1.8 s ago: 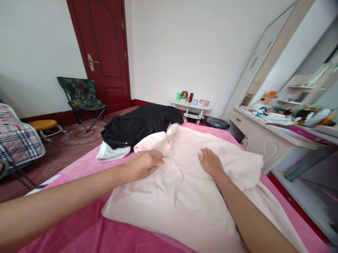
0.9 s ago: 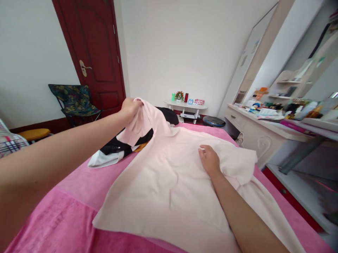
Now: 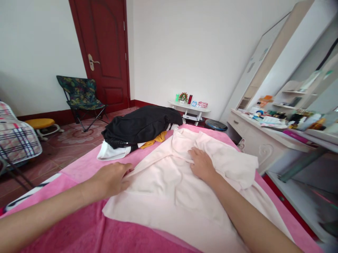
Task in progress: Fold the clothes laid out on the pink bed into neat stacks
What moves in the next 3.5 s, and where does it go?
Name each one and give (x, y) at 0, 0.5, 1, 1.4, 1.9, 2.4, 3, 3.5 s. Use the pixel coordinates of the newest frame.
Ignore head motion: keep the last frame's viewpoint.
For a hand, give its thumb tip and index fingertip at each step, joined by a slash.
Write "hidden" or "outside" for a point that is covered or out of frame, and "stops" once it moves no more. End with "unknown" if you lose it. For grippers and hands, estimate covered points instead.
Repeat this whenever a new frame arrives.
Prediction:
pale pink printed sweatshirt: (190, 181) (206, 187) (210, 177) (206, 174) (206, 175) (206, 178) (204, 188) (211, 190)
left hand: (127, 180)/(129, 177) (184, 187)/(184, 185) (192, 160)/(197, 154) (191, 161)/(191, 152) (192, 163)/(193, 154) (191, 163)/(192, 152) (191, 173)/(194, 166) outside/(194, 226)
right hand: (194, 163)/(189, 153) (213, 134)/(208, 133) (208, 136)/(206, 138) (197, 140)/(196, 140) (199, 134)/(198, 131) (181, 136)/(181, 133) (202, 166)/(192, 155) (202, 161)/(197, 157)

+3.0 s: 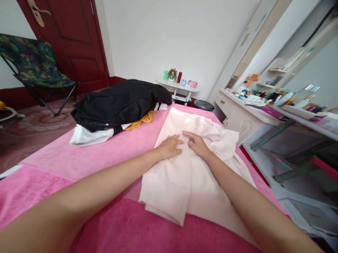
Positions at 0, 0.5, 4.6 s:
pale pink printed sweatshirt: (193, 162) (200, 164) (191, 157)
left hand: (181, 150)/(183, 143) (171, 227)/(184, 195) (173, 127)/(172, 122)
right hand: (191, 143)/(182, 133) (192, 139)/(186, 135) (210, 145)/(207, 140)

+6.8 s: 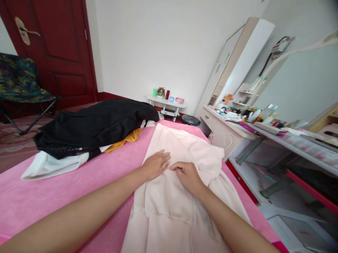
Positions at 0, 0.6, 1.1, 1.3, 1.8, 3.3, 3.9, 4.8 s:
pale pink printed sweatshirt: (185, 183) (185, 180) (189, 184) (190, 187) (181, 184) (174, 169) (173, 169) (165, 168)
left hand: (169, 163)/(174, 159) (169, 164)/(169, 166) (170, 165)/(176, 161) (168, 167)/(179, 163) (162, 151)/(163, 142) (184, 168)/(183, 154) (185, 168)/(184, 154) (159, 129)/(159, 120)
right hand: (179, 169)/(170, 170) (219, 160)/(217, 162) (241, 75)/(227, 76) (199, 145)/(194, 133) (232, 213)/(227, 206) (196, 134)/(194, 129) (182, 131)/(182, 131) (177, 141)/(178, 139)

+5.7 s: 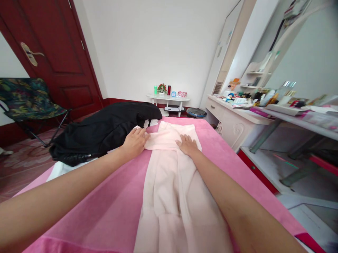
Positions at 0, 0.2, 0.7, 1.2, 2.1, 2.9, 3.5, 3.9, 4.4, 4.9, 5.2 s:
pale pink printed sweatshirt: (176, 172) (177, 174) (178, 173) (177, 169) (173, 173) (185, 184) (181, 173) (183, 176) (181, 177) (179, 168) (176, 164)
left hand: (145, 143)/(150, 136) (147, 159)/(154, 154) (167, 164)/(182, 158) (172, 155)/(174, 156) (136, 155)/(135, 135) (183, 218)/(199, 217) (173, 177)/(186, 176) (170, 163)/(183, 162) (174, 183)/(183, 192) (173, 148)/(171, 144) (167, 150)/(168, 149)
right hand: (177, 140)/(181, 135) (176, 152)/(181, 143) (218, 193)/(203, 187) (225, 197)/(217, 202) (179, 153)/(177, 147) unknown

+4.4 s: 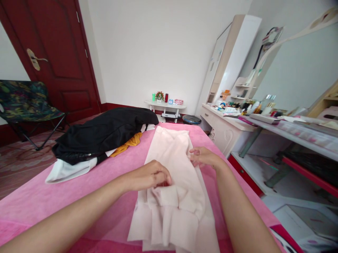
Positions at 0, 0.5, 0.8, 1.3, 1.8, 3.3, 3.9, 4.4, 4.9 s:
pale pink printed sweatshirt: (173, 174) (172, 169) (170, 165) (169, 166) (170, 170) (170, 160) (172, 156) (167, 153) (166, 157)
left hand: (165, 177)/(173, 184) (167, 150)/(166, 147) (161, 152)/(163, 151) (158, 149)/(159, 147) (157, 151)/(155, 154) unknown
right hand: (187, 157)/(188, 152) (186, 138)/(189, 136) (178, 131)/(178, 127) (174, 136)/(172, 133) (171, 144)/(168, 139) (188, 147)/(185, 149) (189, 142)/(188, 143) (165, 130)/(162, 129) (164, 134)/(166, 135)

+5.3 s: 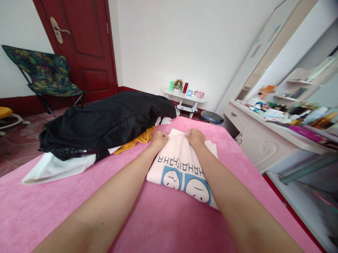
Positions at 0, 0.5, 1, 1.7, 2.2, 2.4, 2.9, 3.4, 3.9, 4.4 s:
pale pink printed sweatshirt: (183, 163) (187, 163) (190, 163) (191, 164) (192, 163) (207, 121) (194, 170) (191, 168) stops
left hand: (168, 138)/(168, 140) (188, 149)/(189, 140) (186, 150)/(187, 140) (180, 141)/(176, 137) (182, 132)/(177, 128) (188, 107)/(186, 104) (156, 166)/(166, 171) (194, 174)/(195, 163) (188, 158)/(184, 160) (188, 150)/(179, 137)
right hand: (186, 135)/(188, 136) (191, 134)/(193, 136) (186, 138)/(189, 130) (210, 146)/(214, 144) (217, 136)/(220, 137) (244, 113)/(247, 110) (245, 204)/(232, 196) (196, 166)/(193, 155) (200, 163)/(195, 160) (200, 121)/(196, 114)

